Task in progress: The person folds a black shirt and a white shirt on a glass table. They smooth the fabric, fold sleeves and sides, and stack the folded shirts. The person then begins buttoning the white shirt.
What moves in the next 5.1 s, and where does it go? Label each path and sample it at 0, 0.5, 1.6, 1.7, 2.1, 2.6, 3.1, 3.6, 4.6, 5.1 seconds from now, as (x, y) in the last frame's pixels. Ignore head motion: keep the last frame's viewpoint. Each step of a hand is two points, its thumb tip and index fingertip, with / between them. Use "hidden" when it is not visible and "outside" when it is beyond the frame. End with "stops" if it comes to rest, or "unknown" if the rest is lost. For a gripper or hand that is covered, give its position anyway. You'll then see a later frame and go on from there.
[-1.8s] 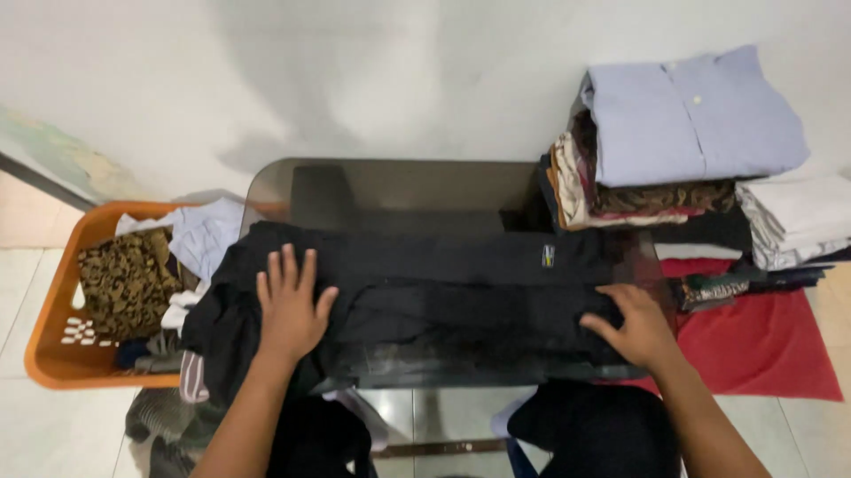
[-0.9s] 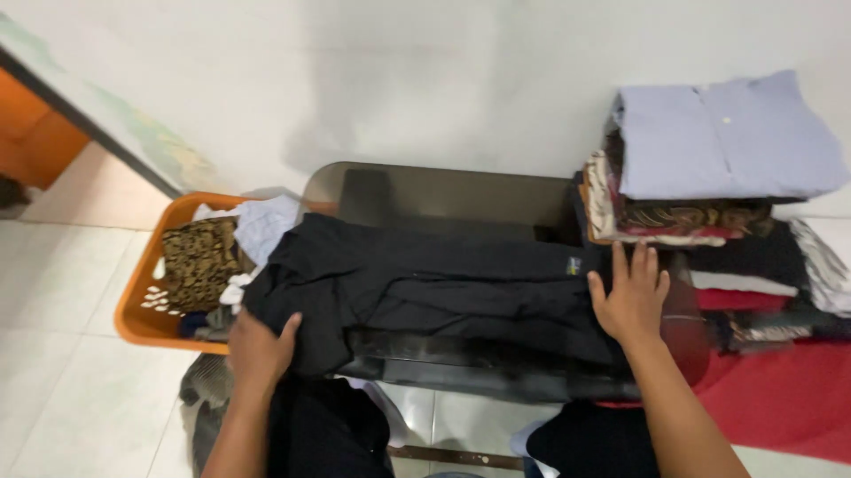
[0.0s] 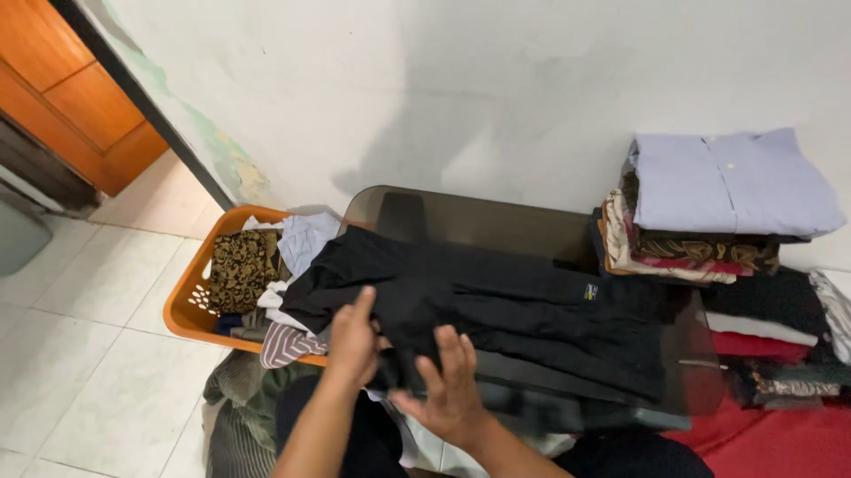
black button-up shirt: (465, 305) (484, 291) (473, 303) (478, 306) (474, 301) (463, 292) (465, 300) (497, 310) (435, 279) (477, 283)
left hand: (370, 288)/(375, 313) (421, 284)/(406, 263) (419, 291)/(398, 264) (405, 289)/(387, 265) (403, 282)/(386, 254) (501, 323)/(500, 320) (605, 418)/(616, 405) (642, 388)/(639, 375) (405, 283)/(384, 298) (436, 264)/(425, 269)
right hand: (392, 392)/(422, 361) (570, 264)/(556, 239) (581, 299)/(599, 282) (571, 311)/(588, 287) (575, 321)/(600, 298) (642, 320)/(671, 320) (641, 343)/(652, 343) (694, 316)/(717, 320) (508, 270)/(513, 274) (531, 318)/(535, 323)

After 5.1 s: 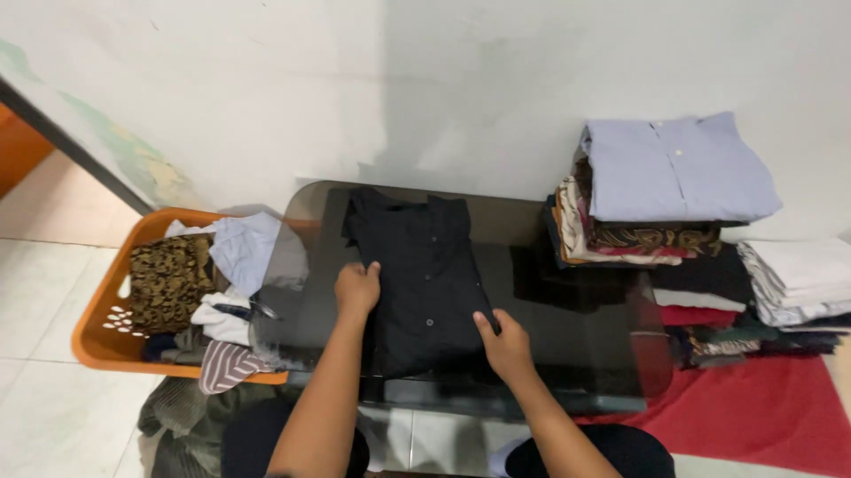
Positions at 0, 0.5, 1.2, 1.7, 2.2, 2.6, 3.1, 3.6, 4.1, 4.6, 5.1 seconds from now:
black button-up shirt: (423, 281) (419, 279) (408, 288) (404, 292) (404, 267) (410, 274) (422, 314) (427, 276) (388, 262) (398, 278) (398, 273)
left hand: (378, 266)/(367, 272) (394, 342)/(388, 351) (362, 245)/(349, 253) (356, 237)/(346, 235) (403, 290)/(404, 261) (423, 299)/(433, 272) (428, 313)/(442, 297) (415, 286)/(408, 286) (325, 281)/(347, 292) (363, 287)/(349, 298) (398, 281)/(391, 255)
right hand: (480, 313)/(485, 317) (470, 300)/(479, 312) (441, 226)/(460, 234) (432, 229)/(446, 228) (398, 329)/(405, 284) (421, 388)/(406, 337) (454, 402)/(432, 376) (429, 220)/(417, 224) (426, 245)/(446, 242) (448, 278)/(451, 295) (402, 283)/(408, 254)

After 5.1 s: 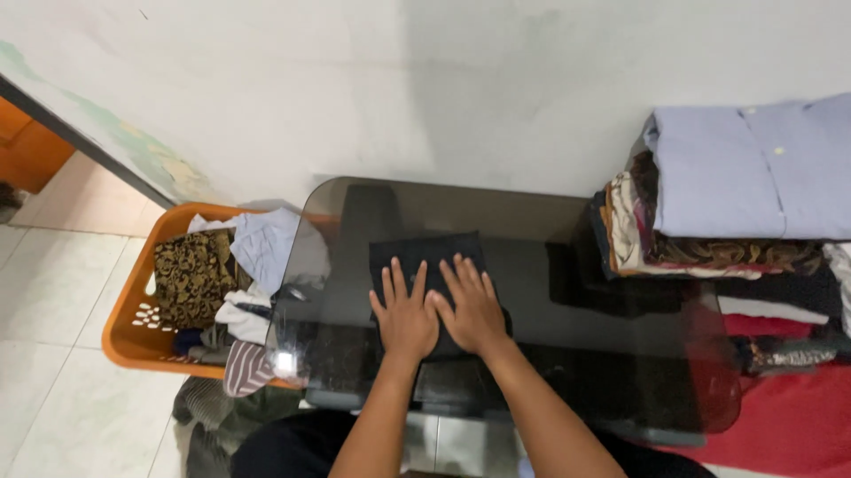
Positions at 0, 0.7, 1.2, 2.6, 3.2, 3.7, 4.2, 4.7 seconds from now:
black button-up shirt: (431, 285) (432, 288) (436, 286) (514, 242) (738, 145) (772, 152) (776, 164) (791, 160)
left hand: (431, 295)/(423, 265) (401, 303)/(372, 305) (397, 291)/(390, 308) (478, 226)/(458, 238) (701, 131)/(666, 157) (732, 132)/(687, 159) (646, 179)/(627, 160) (346, 330)/(325, 308)
right hand: (435, 298)/(442, 263) (471, 283)/(502, 286) (490, 277)/(493, 277) (579, 212)/(578, 239) (821, 127)/(814, 157) (801, 95)/(822, 56) (818, 117)/(819, 94) (722, 284)/(783, 229)

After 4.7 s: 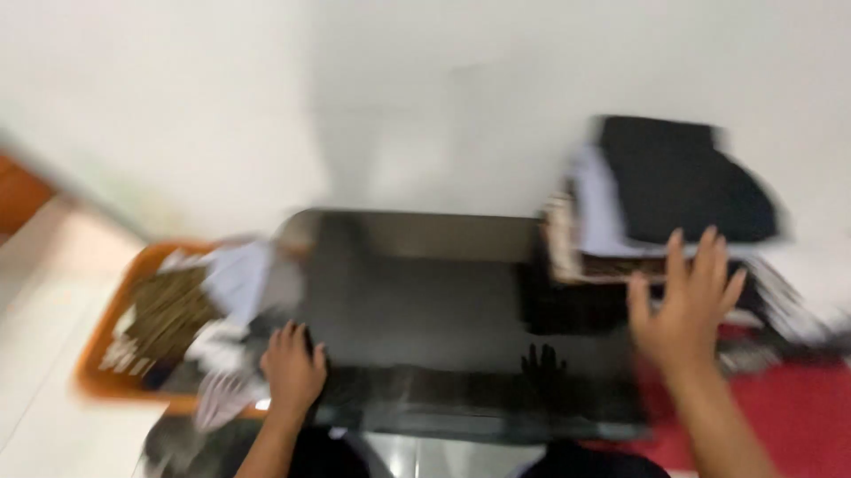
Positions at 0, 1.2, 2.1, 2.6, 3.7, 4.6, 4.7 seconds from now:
white button-up shirt: (219, 348) (219, 348) (183, 342) (158, 276) (458, 272) (468, 286) (455, 283)
left hand: (321, 347)/(301, 326) (289, 273)/(299, 271) (160, 340)/(172, 345) (41, 260)/(80, 266) (347, 286)/(326, 282) (323, 236)/(331, 211) (299, 227)/(307, 201)
right hand: (636, 284)/(677, 235) (321, 291)/(335, 261) (308, 292)/(324, 258) (310, 290)/(326, 258) (564, 202)/(560, 202) (617, 212)/(614, 196) (604, 203)/(602, 196)

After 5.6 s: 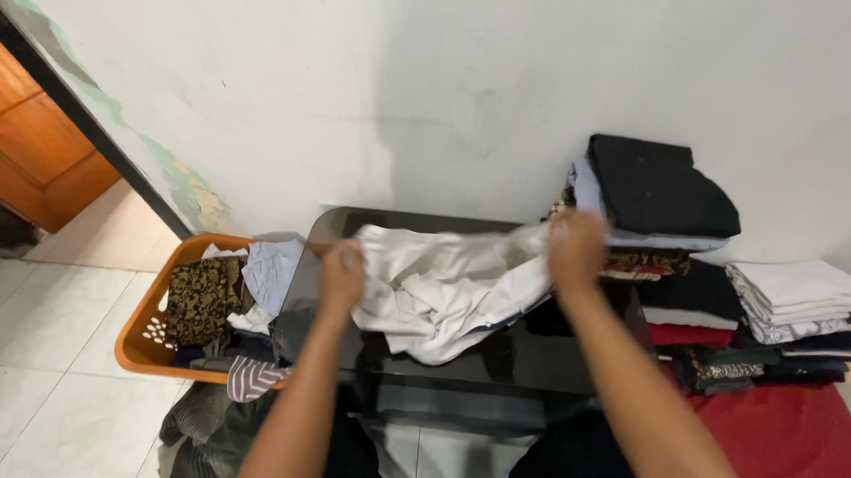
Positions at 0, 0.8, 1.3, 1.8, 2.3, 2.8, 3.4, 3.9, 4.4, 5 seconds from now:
white button-up shirt: (449, 289) (460, 310) (450, 297) (449, 320) (450, 330) (460, 328) (495, 307) (419, 300) (426, 276) (374, 254)
left hand: (355, 247)/(360, 246) (501, 357)/(500, 370) (380, 231)/(381, 236) (327, 310)/(329, 317) (417, 286)/(419, 285) (473, 285)/(471, 282) (544, 379)/(547, 386) (374, 221)/(360, 230) (347, 180)/(342, 201) (341, 129)/(352, 151)
right hand: (559, 225)/(561, 223) (442, 309)/(436, 301) (449, 298)/(441, 289) (542, 371)/(547, 367) (491, 324)/(486, 318) (487, 295)/(481, 278) (506, 272)/(496, 267) (513, 270)/(504, 278) (594, 239)/(594, 250) (408, 297)/(417, 295)

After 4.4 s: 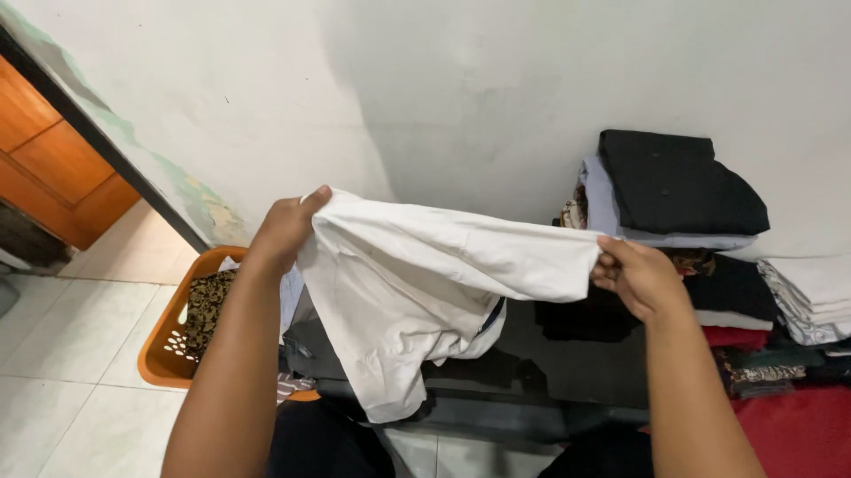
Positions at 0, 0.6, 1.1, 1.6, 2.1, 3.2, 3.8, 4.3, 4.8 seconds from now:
white button-up shirt: (419, 285) (357, 267) (392, 269) (425, 315) (411, 328) (330, 175) (382, 302) (399, 302) (403, 299)
left hand: (328, 189)/(327, 211) (315, 138)/(329, 160) (373, 163)/(380, 191) (440, 210)/(432, 242) (423, 236)/(402, 227) unknown
right hand: (598, 239)/(599, 251) (401, 308)/(410, 306) (392, 350)/(468, 273) (427, 248)/(438, 188) (435, 244)/(454, 250) (465, 111)/(464, 125) (515, 301)/(515, 305) (517, 327)/(525, 332) (485, 308)/(488, 303)

